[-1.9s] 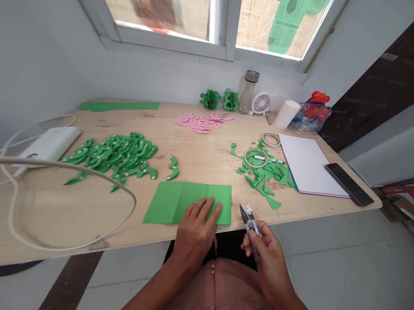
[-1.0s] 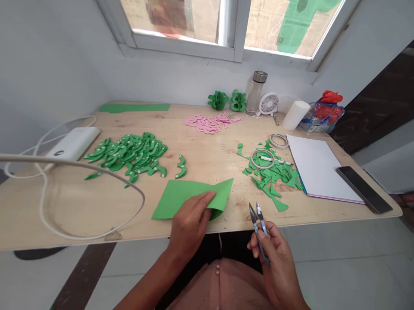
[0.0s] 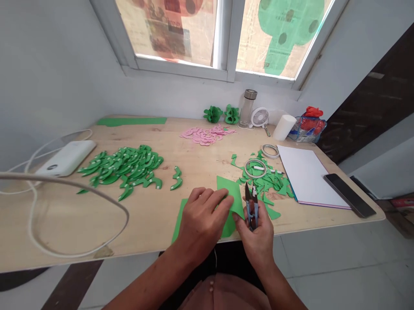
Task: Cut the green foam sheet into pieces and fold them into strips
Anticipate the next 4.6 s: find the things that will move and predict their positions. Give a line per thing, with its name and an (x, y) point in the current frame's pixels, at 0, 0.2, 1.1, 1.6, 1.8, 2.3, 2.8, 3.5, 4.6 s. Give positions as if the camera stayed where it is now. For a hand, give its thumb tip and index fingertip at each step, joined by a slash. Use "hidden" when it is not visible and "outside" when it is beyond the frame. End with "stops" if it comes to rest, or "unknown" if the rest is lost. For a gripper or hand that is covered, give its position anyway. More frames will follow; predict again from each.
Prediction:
creased green sheet: (226, 207) (230, 208) (237, 219) (224, 212) (226, 214) (227, 216) (223, 214) (190, 232) (179, 231)
blue thread snips: (252, 205) (261, 203) (262, 182) (256, 174) (257, 174) (259, 178) (262, 179) (247, 194) (242, 201)
left hand: (227, 203)/(233, 202) (230, 202)/(235, 204) (222, 184)/(222, 180) (213, 183)/(219, 183) (213, 184)/(218, 179) (215, 186)/(215, 187) (218, 190)/(218, 187) (219, 192)/(221, 191) (204, 224)/(215, 213)
right hand: (234, 214)/(242, 205) (244, 212)/(251, 202) (247, 187)/(249, 180) (240, 182)/(244, 174) (239, 184)/(245, 174) (241, 187)/(247, 176) (247, 186)/(253, 179) (238, 199)/(237, 195) (237, 206)/(232, 203)

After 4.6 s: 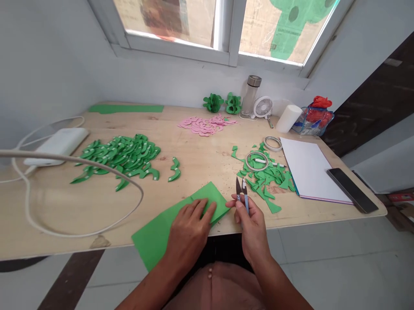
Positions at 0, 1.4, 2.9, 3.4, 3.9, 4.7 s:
creased green sheet: (176, 224) (168, 230) (167, 243) (167, 244) (171, 233) (173, 227)
blue thread snips: (242, 195) (246, 224) (212, 198) (227, 216) (221, 207) (224, 208)
left hand: (202, 217)/(214, 206) (216, 226)/(220, 210) (209, 215)/(210, 188) (209, 214)/(210, 190) (181, 217)/(186, 198) (153, 260)/(173, 229)
right hand: (237, 200)/(232, 197) (241, 228)/(232, 229) (218, 204)/(210, 203) (232, 226)/(223, 213) (225, 215)/(216, 205) (226, 216)/(218, 206)

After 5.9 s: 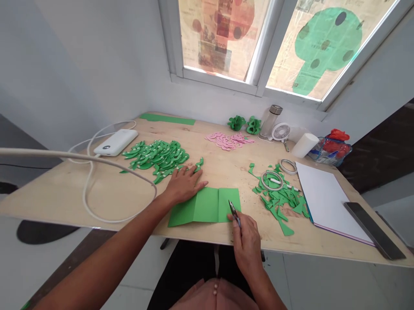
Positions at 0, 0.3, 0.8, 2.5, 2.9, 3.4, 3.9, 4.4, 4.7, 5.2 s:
small curved green piece: (201, 162) (200, 162) (200, 162) (200, 162) (200, 162) (200, 162) (200, 162) (199, 160) (188, 157) (188, 160)
long curved green piece: (159, 179) (159, 179) (159, 179) (159, 179) (155, 177) (150, 180) (174, 170) hidden hidden hidden
left hand: (205, 183)/(203, 174) (198, 189)/(196, 176) (179, 167)/(179, 161) unknown

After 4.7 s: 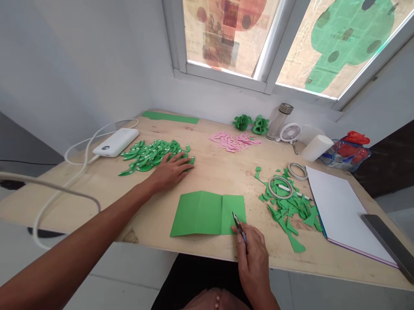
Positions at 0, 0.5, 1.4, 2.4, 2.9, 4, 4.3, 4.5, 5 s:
creased green sheet: (208, 214) (213, 214) (205, 214) (205, 215) (206, 223) (206, 225) (207, 225) (205, 227) (205, 232)
blue thread snips: (239, 227) (242, 227) (266, 236) (261, 257) (253, 270) (256, 268) (257, 268) (256, 272) (256, 287)
left hand: (188, 172)/(194, 170) (212, 228)/(223, 219) (225, 230)/(235, 223) (225, 226)/(235, 224) (229, 234)/(234, 231) (231, 241)/(234, 240) (235, 244)/(247, 235) (236, 250)/(245, 239) (235, 262)/(248, 247)
right hand: (241, 239)/(234, 229) (243, 236)/(235, 230) (264, 238)/(253, 237) (259, 255)/(249, 261) (252, 269)/(241, 277) (254, 266)/(245, 272) (254, 265)/(245, 271) (253, 268)/(244, 274) (253, 283)/(243, 287)

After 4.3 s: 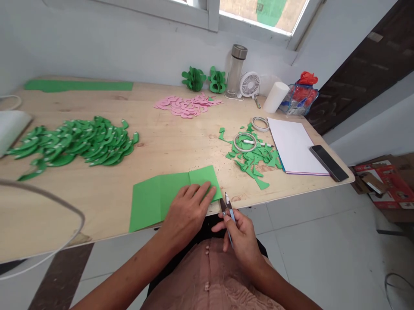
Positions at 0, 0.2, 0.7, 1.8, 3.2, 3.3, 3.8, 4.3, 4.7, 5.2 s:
creased green sheet: (175, 196) (174, 198) (175, 205) (173, 207) (171, 218) stops
blue thread snips: (228, 213) (227, 216) (228, 226) (229, 219) (229, 219) (228, 216) (228, 214) (233, 215) (231, 216) (229, 211)
left hand: (204, 202)/(216, 191) (206, 206)/(214, 195) (208, 216)/(218, 200) (212, 217)/(220, 198) (208, 218)/(217, 198) (208, 219)/(218, 199) (208, 222)/(219, 201) (208, 225)/(221, 205) (207, 224)/(219, 202) (208, 226)/(223, 203)
right hand: (224, 211)/(219, 218) (223, 214)/(218, 221) (224, 224)/(218, 230) (223, 222)/(217, 225) (223, 222)/(221, 230) (223, 220)/(221, 230) (224, 218)/(222, 236) (228, 218)/(225, 236) (226, 218)/(223, 232) (225, 213)/(222, 225)

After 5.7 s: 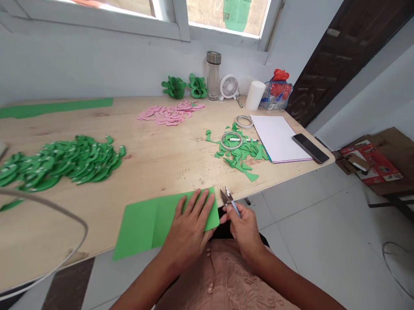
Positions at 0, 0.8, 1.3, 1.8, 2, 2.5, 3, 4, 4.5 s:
blue thread snips: (230, 202) (229, 208) (226, 207) (224, 207) (224, 205) (223, 203) (221, 203) (218, 206) (219, 206)
left hand: (212, 224)/(215, 199) (204, 208)/(210, 201) (199, 203)/(205, 200) (199, 206)/(205, 201) (199, 209)/(206, 198) (203, 217)/(213, 201) (203, 223)/(213, 207) (193, 225)/(209, 215) (193, 227)/(207, 213)
right hand: (225, 204)/(222, 213) (225, 211)/(222, 218) (221, 210)/(220, 218) (220, 210)/(221, 219) (220, 207)/(220, 217) (217, 205)/(219, 216) stops

